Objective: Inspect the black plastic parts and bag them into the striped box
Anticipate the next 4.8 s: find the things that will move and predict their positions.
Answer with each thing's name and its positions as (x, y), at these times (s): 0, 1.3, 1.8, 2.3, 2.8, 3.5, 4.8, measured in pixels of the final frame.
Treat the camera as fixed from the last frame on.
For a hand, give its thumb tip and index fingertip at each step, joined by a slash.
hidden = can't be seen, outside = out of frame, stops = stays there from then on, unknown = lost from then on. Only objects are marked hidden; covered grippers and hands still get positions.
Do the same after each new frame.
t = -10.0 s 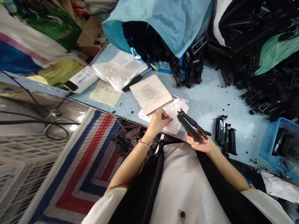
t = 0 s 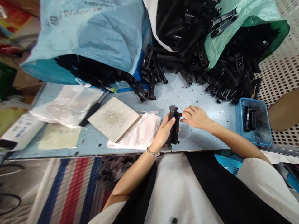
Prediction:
black plastic part: hidden (175, 114) (168, 118) (171, 125) hidden hidden hidden
black plastic part: hidden hidden hidden hidden (165, 92) (171, 120) hidden
left hand: (175, 117)/(175, 114) (178, 105)/(180, 109) (170, 108)/(174, 113) (172, 117)/(170, 113) (154, 104)/(165, 102) (168, 109)/(171, 109) (169, 113)/(172, 111)
right hand: (180, 121)/(183, 117) (184, 115)/(183, 107) (175, 130)/(176, 126) (166, 101)/(165, 101) (168, 101)/(161, 109) (177, 111)/(177, 113) (172, 114)/(177, 112)

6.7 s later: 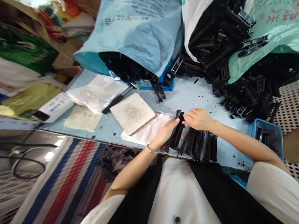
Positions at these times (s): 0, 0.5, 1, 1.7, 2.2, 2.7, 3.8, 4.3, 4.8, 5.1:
black plastic part: (158, 89) (158, 91) (178, 122) hidden hidden hidden hidden hidden hidden hidden
black plastic part: hidden hidden hidden (174, 134) (171, 117) (171, 135) hidden hidden hidden hidden
pair of black plastic parts: hidden hidden hidden hidden hidden hidden (179, 126) (166, 118) (173, 136) (167, 139)
pair of black plastic parts: hidden hidden hidden hidden hidden (212, 147) (216, 134) stops
left hand: (178, 117)/(182, 123) (174, 124)/(173, 116) (183, 125)/(175, 110) (180, 126)/(182, 124) (175, 110)/(175, 107) (176, 133)/(172, 122) (159, 132)/(157, 135) (149, 135)/(154, 134) (142, 135)/(151, 127) (151, 144)/(159, 131)
right hand: (181, 122)/(185, 121) (163, 96)/(164, 99) (182, 111)/(183, 113) (182, 127)/(189, 124) (178, 130)/(182, 128) (207, 146)/(212, 137) (180, 138)/(179, 135) (167, 125)/(166, 125) (180, 142)/(174, 151) (169, 136)/(162, 147)

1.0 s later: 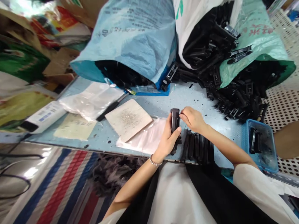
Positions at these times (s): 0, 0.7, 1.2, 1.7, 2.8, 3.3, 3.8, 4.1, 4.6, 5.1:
black plastic part: hidden (171, 138) (168, 122) (168, 140) hidden hidden hidden hidden hidden hidden
pair of black plastic parts: hidden hidden hidden hidden (175, 130) (163, 123) (170, 141) (164, 145) (120, 193) hidden
pair of black plastic parts: hidden hidden hidden (209, 149) (211, 136) stops
small clear plastic bag: hidden hidden hidden hidden (156, 137) (152, 138) (154, 137) (154, 136) (125, 179) hidden
left hand: (179, 129)/(171, 114) (177, 130)/(178, 129) (171, 115)/(171, 112) (173, 138)/(168, 127) (155, 138)/(154, 141) (145, 141)/(151, 140) (138, 141)/(148, 133) (148, 151)/(156, 136) (127, 191)/(133, 180) (152, 151)/(151, 150)
right hand: (178, 116)/(179, 117) (178, 131)/(185, 128) (174, 135)/(178, 133) (205, 149)/(208, 140) (177, 142)/(176, 140) (164, 130)/(162, 131) (178, 147)/(171, 156) (166, 141)/(159, 153) (175, 147)/(174, 142) (185, 136)/(188, 135)

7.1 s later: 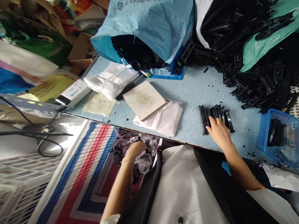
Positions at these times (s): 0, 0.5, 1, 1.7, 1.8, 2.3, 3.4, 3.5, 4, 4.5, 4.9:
pair of black plastic parts: (205, 119) (195, 115) (179, 108) (154, 142) (142, 158) hidden hidden hidden hidden hidden hidden
pair of black plastic parts: (217, 114) (217, 114) (217, 114) (217, 114) (217, 114) (209, 122) (179, 125) (176, 130) (174, 128) (167, 126) hidden
small clear plastic bag: (167, 118) (169, 118) (166, 118) (155, 140) (144, 151) hidden hidden hidden hidden hidden hidden
left hand: (152, 142)/(147, 149) (169, 115)/(166, 118) (156, 118)/(164, 112) (153, 155)/(159, 147) (144, 155)/(147, 151) (168, 130)/(167, 129) (158, 119)/(163, 109) (157, 121)/(163, 110) (166, 134)/(175, 120) (173, 142)/(184, 130) unknown

